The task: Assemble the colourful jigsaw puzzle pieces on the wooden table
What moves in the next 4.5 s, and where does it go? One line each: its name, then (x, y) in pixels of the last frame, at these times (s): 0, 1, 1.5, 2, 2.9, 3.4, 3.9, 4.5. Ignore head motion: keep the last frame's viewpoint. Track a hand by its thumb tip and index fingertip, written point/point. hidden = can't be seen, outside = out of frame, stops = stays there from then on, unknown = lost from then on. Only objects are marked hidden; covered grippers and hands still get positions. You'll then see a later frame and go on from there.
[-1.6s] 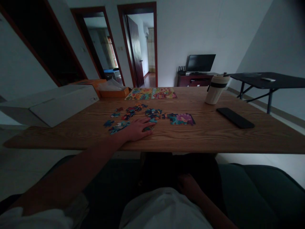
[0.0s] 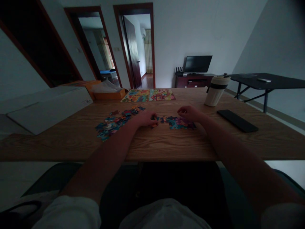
orange and multicoloured puzzle piece: (154, 124) (149, 131) stops
dark blue patterned puzzle piece: hidden (152, 120) (152, 119) (149, 117) (155, 116) (162, 121) stops
left hand: (158, 122)/(156, 119) (153, 125)/(154, 119) (153, 121)/(152, 117) (152, 123)/(150, 120) (156, 117)/(154, 113) (161, 119)/(161, 118) (160, 120)/(161, 119) (160, 121)/(162, 121)
right hand: (179, 113)/(178, 114) (180, 114)/(179, 114) (180, 115)/(178, 115) (179, 115)/(178, 116) (173, 122)/(173, 122) (173, 123)/(173, 122) (172, 122)/(172, 122) (167, 125)/(163, 123)

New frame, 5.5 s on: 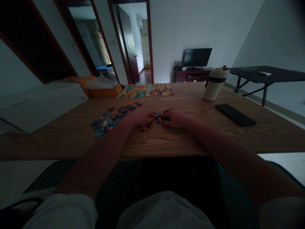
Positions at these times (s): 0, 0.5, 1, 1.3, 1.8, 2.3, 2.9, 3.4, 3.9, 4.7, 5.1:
dark blue patterned puzzle piece: (159, 116) (161, 114) (166, 114) stops
left hand: (154, 120)/(157, 120) (158, 118)/(161, 115) (162, 121)/(165, 118) (164, 121)/(166, 118) (165, 126)/(165, 119) (144, 101)/(143, 97) (125, 94)/(125, 95) (122, 114)/(122, 111) unknown
right hand: (162, 122)/(158, 118) (167, 117)/(163, 116) (171, 116)/(167, 116) (172, 116)/(167, 115) (172, 118)/(168, 118) (181, 114)/(182, 114) (181, 120)/(185, 117) (180, 118)/(184, 116) stops

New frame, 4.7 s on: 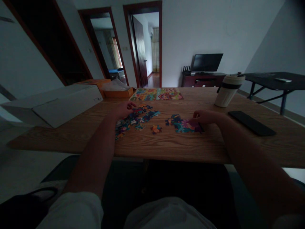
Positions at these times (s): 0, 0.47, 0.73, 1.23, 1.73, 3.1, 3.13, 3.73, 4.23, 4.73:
blue and green puzzle piece: hidden hidden hidden hidden hidden (167, 110) (167, 111) (199, 135) (205, 135) (209, 138)
left hand: (135, 111)/(135, 109) (134, 111)/(137, 107) (133, 110)/(136, 107) (131, 108)/(131, 105) (145, 107)/(144, 105) (162, 112)/(163, 105) (162, 113)/(163, 106) (195, 132)/(194, 129) (197, 139)/(198, 135) (201, 142)/(203, 137)

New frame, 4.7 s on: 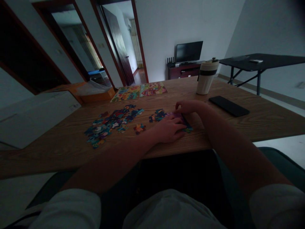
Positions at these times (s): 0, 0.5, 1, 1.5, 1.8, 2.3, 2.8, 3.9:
blue and green puzzle piece: (188, 130) (188, 129) (182, 128) stops
left hand: (185, 134)/(187, 128) (184, 133)/(187, 124) (127, 109)/(127, 108) (131, 116)/(130, 115) (129, 115)/(128, 112) (142, 115)/(142, 109) (142, 116)/(142, 111) (142, 113)/(142, 105)
right hand: (175, 113)/(175, 110) (175, 113)/(175, 110) (174, 117)/(177, 112) (173, 122)/(177, 117) (172, 120)/(177, 115) (173, 117)/(177, 113) (171, 108)/(176, 110) (172, 109)/(175, 110)

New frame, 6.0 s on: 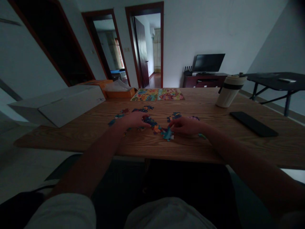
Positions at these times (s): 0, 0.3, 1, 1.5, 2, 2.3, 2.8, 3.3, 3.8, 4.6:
orange puzzle piece: hidden hidden hidden hidden hidden hidden hidden (123, 107) (107, 102) (108, 110)
left hand: (151, 127)/(150, 120) (149, 121)/(148, 115) (119, 133)/(117, 128) (126, 131)/(124, 127) (131, 125)/(131, 117) (152, 126)/(153, 121) (141, 116)/(140, 113) (119, 105)/(119, 102) (104, 103)/(104, 100) (104, 110)/(105, 107)
right hand: (171, 131)/(169, 131) (180, 117)/(177, 116) (189, 115)/(188, 114) (188, 116)/(186, 115) (186, 118)/(185, 116) (185, 119)/(184, 117) stops

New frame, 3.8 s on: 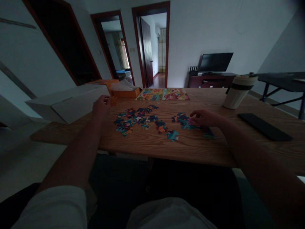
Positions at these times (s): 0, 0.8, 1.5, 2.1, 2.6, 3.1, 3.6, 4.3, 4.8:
orange puzzle piece: (113, 101) (114, 109) (121, 110) (126, 111) (126, 113) hidden hidden hidden hidden
dark navy puzzle piece: (160, 123) (160, 123) (160, 123) (160, 123) (160, 123) (160, 123) (160, 123) (162, 125) (187, 110)
left hand: (110, 102)/(110, 99) (110, 108)/(111, 105) (117, 109)/(118, 106) (121, 110)/(124, 107) (126, 114)/(126, 113) (127, 115)/(126, 115) (126, 116)/(126, 115) (164, 129)/(160, 124) (178, 108)/(184, 111)
right hand: (190, 120)/(189, 119) (190, 120)/(190, 119) (190, 120)/(189, 119) (192, 118)/(191, 117) (200, 113)/(200, 113) (198, 114)/(198, 115) (198, 116)/(197, 116) (198, 114)/(198, 114) (198, 108)/(196, 109)

